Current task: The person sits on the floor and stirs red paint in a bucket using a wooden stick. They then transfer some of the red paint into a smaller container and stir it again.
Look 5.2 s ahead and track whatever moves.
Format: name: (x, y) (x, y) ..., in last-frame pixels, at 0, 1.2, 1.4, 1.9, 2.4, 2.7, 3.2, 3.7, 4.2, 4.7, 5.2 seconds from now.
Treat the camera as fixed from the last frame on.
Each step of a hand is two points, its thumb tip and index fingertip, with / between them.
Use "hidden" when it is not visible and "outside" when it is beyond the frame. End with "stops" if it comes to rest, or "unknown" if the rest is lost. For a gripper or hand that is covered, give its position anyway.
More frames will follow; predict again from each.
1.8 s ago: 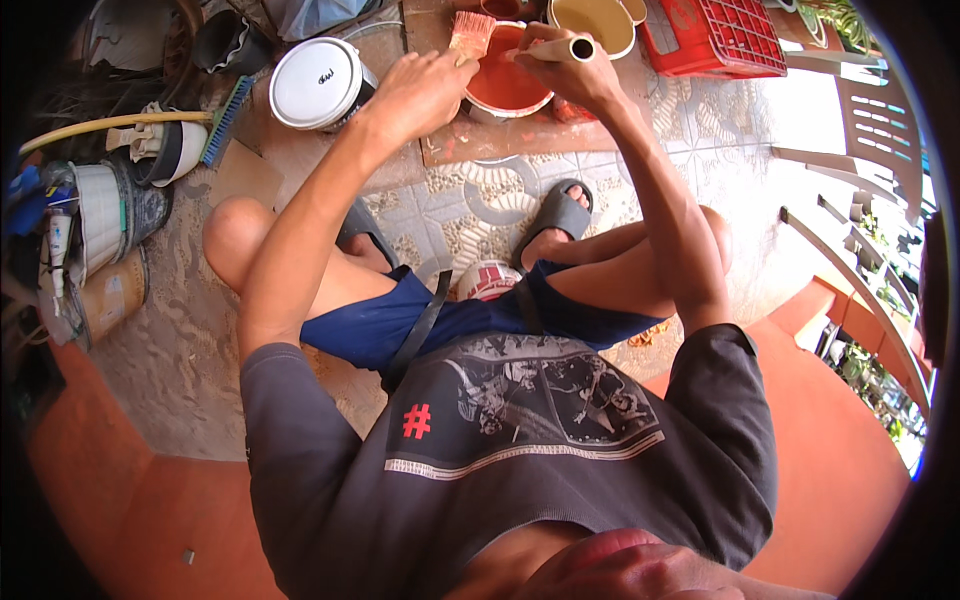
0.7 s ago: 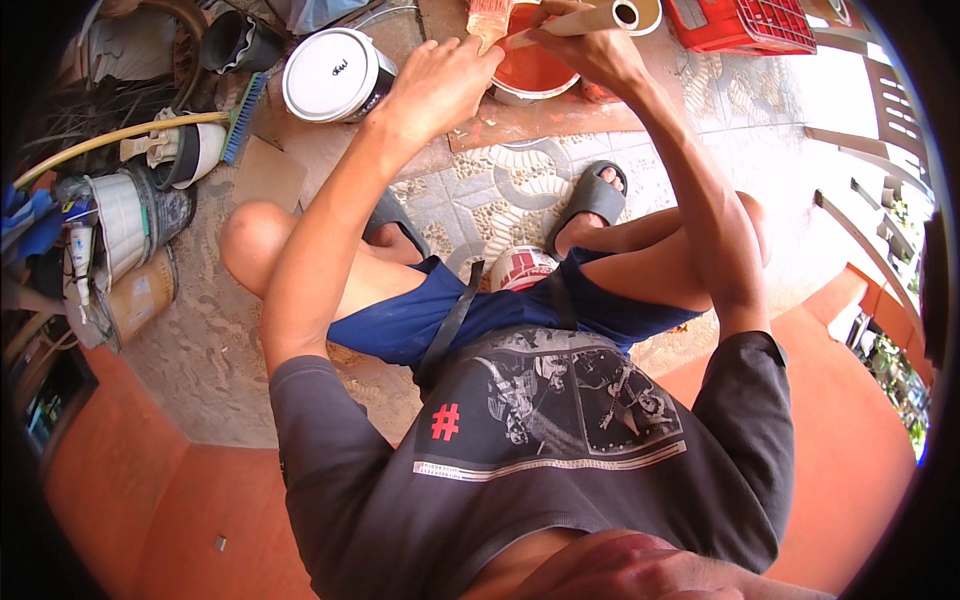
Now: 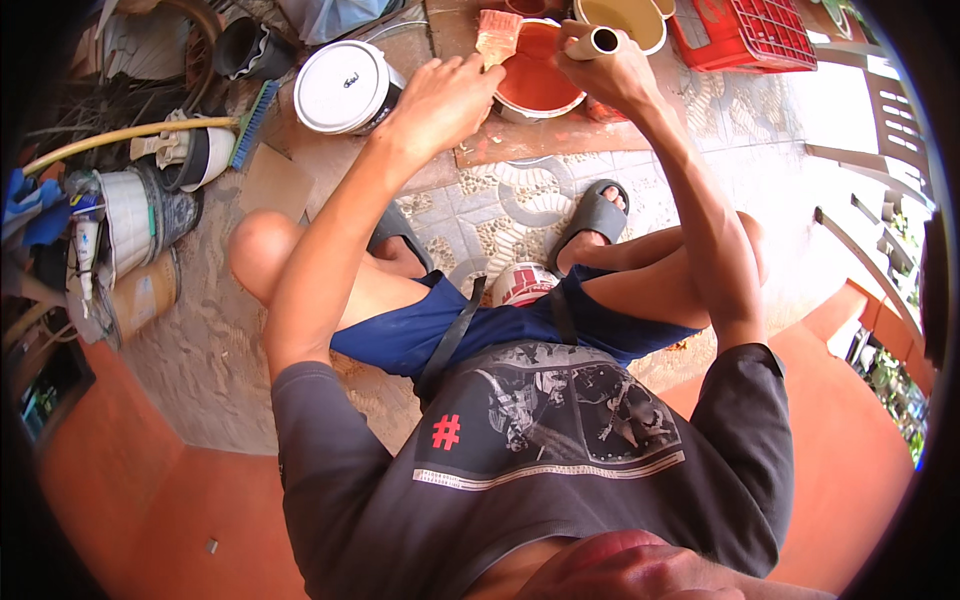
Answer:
pale hollow stirring stick: (582, 46) (569, 47) (577, 41) (570, 56) (578, 52) (580, 48) (600, 38) (598, 56) (587, 91) (599, 107) (597, 96)
left hand: (481, 98)/(490, 77) (476, 97)/(487, 81) (478, 98)/(490, 81) (481, 97)/(492, 75) (480, 97)/(490, 76) (480, 99)/(490, 76) (480, 101)/(488, 81) (474, 107)/(479, 87) (481, 104)/(488, 81) (489, 85)/(497, 55) (481, 93)/(488, 63)
right hand: (555, 53)/(565, 49) (543, 57)/(550, 49) (547, 49)/(537, 41) (549, 56)/(544, 43) (555, 54)/(548, 37) (560, 55)/(548, 35) (577, 45)/(582, 38) (567, 52)/(576, 53) (566, 100)/(569, 81) (579, 101)/(571, 71) (574, 98)/(578, 79)

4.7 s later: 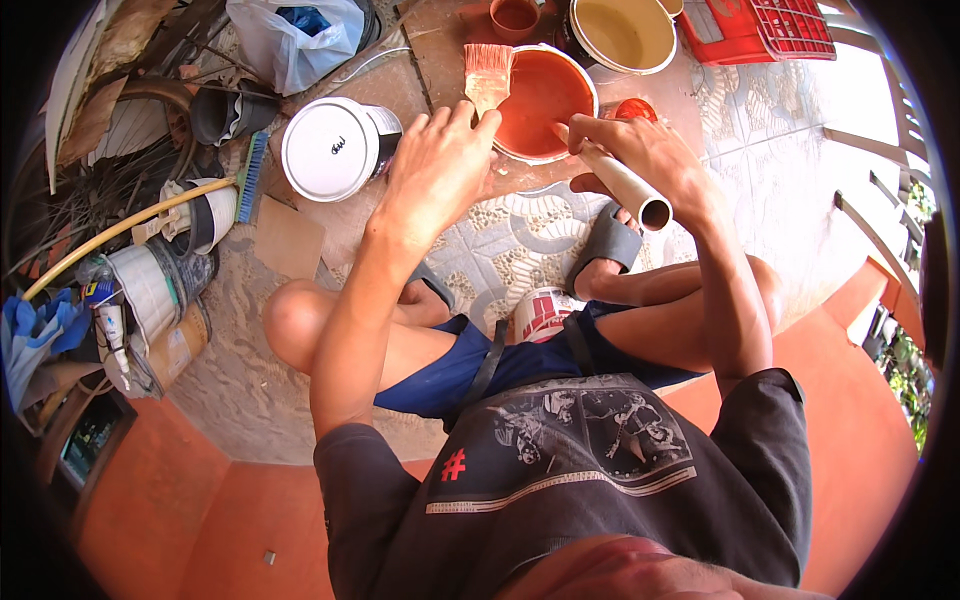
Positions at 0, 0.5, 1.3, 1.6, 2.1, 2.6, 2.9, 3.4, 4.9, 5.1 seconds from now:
pale hollow stirring stick: (609, 172) (607, 157) (613, 179) (616, 147) (615, 150) (616, 149) (615, 153) (615, 154) (584, 157) (610, 159)
left hand: (488, 154)/(492, 116) (480, 162)/(483, 126) (475, 163)/(476, 129) (476, 168)/(479, 131) (474, 168)/(477, 141) (478, 171)/(479, 143) (479, 171)/(480, 144) (483, 175)/(481, 144) (484, 188)/(488, 158) (481, 183)/(487, 151)
right hand: (587, 168)/(577, 128) (582, 161)/(585, 136) (584, 205)/(592, 171) (591, 160)/(601, 148) (593, 157)/(590, 144) (593, 159)/(588, 148) (594, 159)/(587, 146) (594, 165)/(586, 152) (574, 179)/(569, 168) (597, 165)/(587, 156)

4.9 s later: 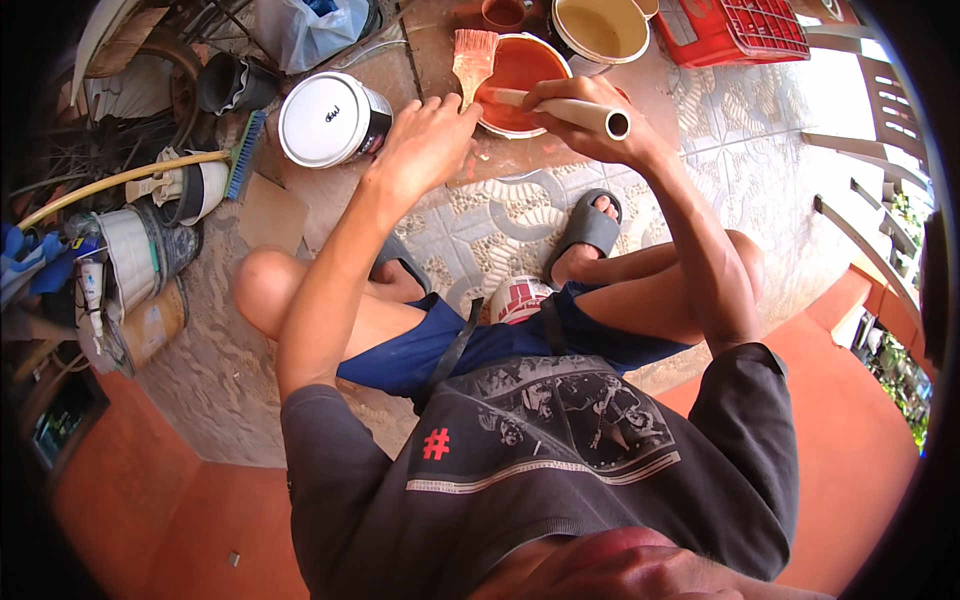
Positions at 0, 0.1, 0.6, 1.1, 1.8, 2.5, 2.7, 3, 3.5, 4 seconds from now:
pale hollow stirring stick: (555, 106) (579, 106) (580, 107) (585, 107) (570, 99) (584, 96) (569, 92) (583, 91) stops
right hand: (546, 125)/(541, 118) (566, 111)/(558, 104) (571, 115)/(559, 103) (565, 116)/(565, 106) (550, 113)/(529, 104) (561, 102)/(562, 98) (541, 106)/(537, 99) (559, 100)/(558, 99) (551, 94)/(551, 93) (559, 95)/(557, 90)

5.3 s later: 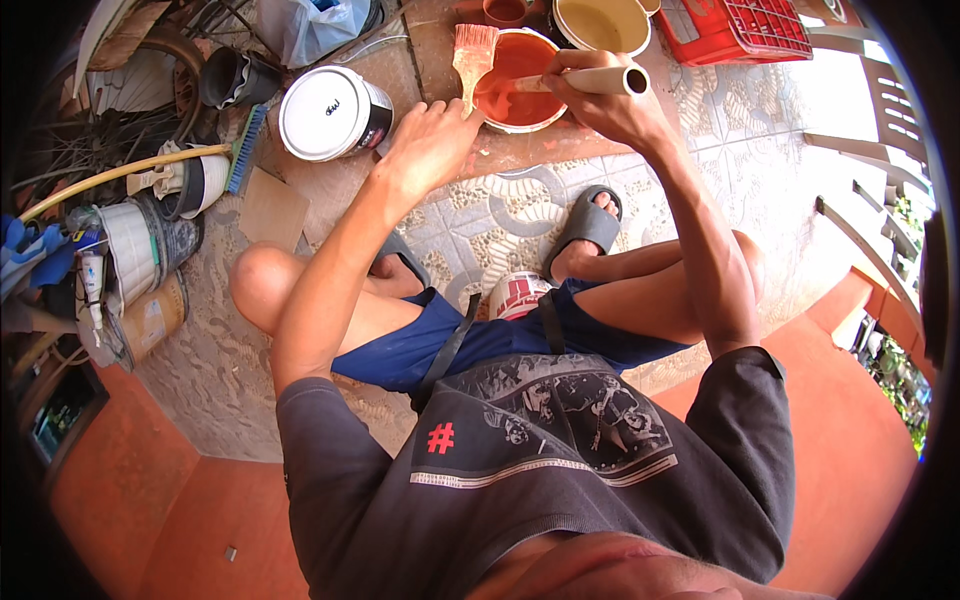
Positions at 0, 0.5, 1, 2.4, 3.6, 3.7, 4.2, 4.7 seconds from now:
right hand: (559, 83)/(560, 87) (547, 70)/(546, 68) (539, 71)/(540, 67) (554, 70)/(568, 74) (547, 79)/(552, 79) (558, 79)/(565, 81) (538, 77)/(546, 75) (540, 74)/(541, 75)

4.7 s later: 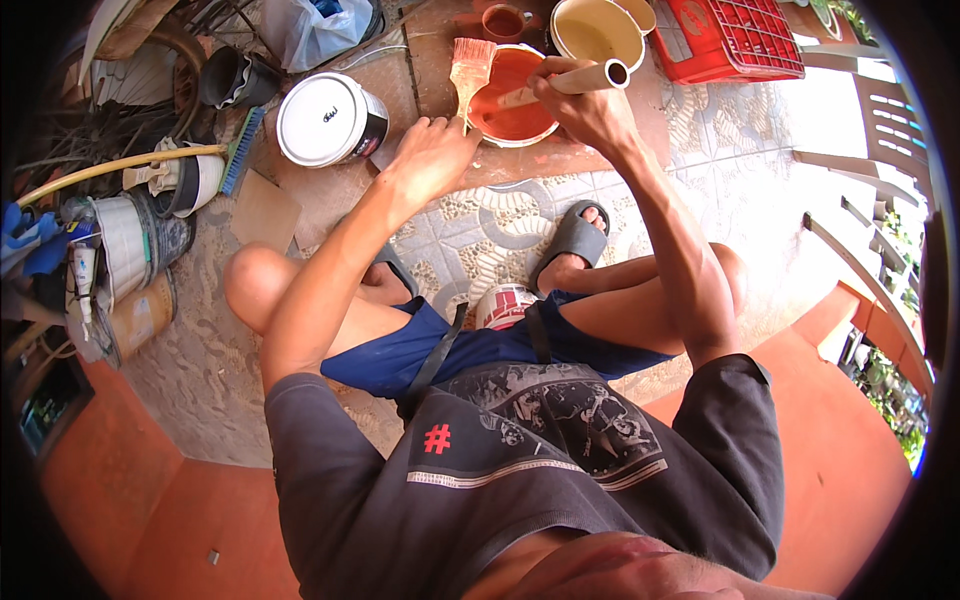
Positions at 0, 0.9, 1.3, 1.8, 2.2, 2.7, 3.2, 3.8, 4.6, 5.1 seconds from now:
pale hollow stirring stick: (562, 84) (575, 98) (576, 101) (589, 106) (591, 107) (589, 104) (592, 95) (585, 115) (586, 161) (596, 150)
left hand: (464, 166)/(470, 137) (470, 147)/(475, 137) (476, 148)/(477, 140) (477, 152)/(480, 143) (481, 152)/(483, 142) (482, 157)/(485, 146) (482, 166)/(487, 143) (480, 159)/(486, 145) (466, 173)/(472, 144) (485, 165)/(493, 134)
right hand: (537, 84)/(538, 86) (557, 91)/(563, 94) (560, 98)/(566, 100) (569, 100)/(571, 101) (569, 100)/(571, 101) (572, 95)/(569, 97) (574, 90)/(574, 88) (562, 113)/(568, 113) (611, 201)/(569, 166) (665, 114)/(652, 109)

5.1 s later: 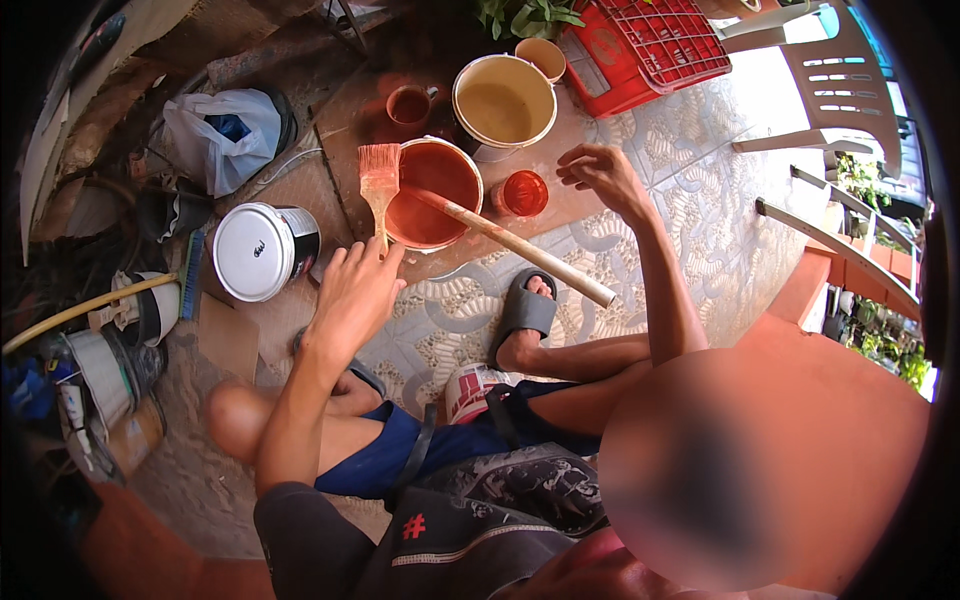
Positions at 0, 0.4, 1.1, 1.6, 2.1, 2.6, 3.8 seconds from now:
wooden-handled paintbrush: (378, 187) (378, 187) (378, 187) (378, 187) (378, 187) (378, 187) (397, 248)
small beige plastic cup: (540, 60) (540, 60) (575, 93) (616, 81) (343, 210) (299, 272) (325, 255)
left hand: (398, 283)/(398, 249) (385, 282)/(384, 252) (390, 279)/(389, 249) (399, 241)/(377, 201) (310, 207)/(318, 174) (292, 273)/(288, 228) (310, 264)/(296, 219)
right hand: (577, 168)/(563, 165) (566, 83)/(564, 86) (589, 107)/(594, 98) (647, 88)/(648, 68) (414, 169)/(411, 125) (388, 200)/(388, 191) (484, 233)/(470, 210)

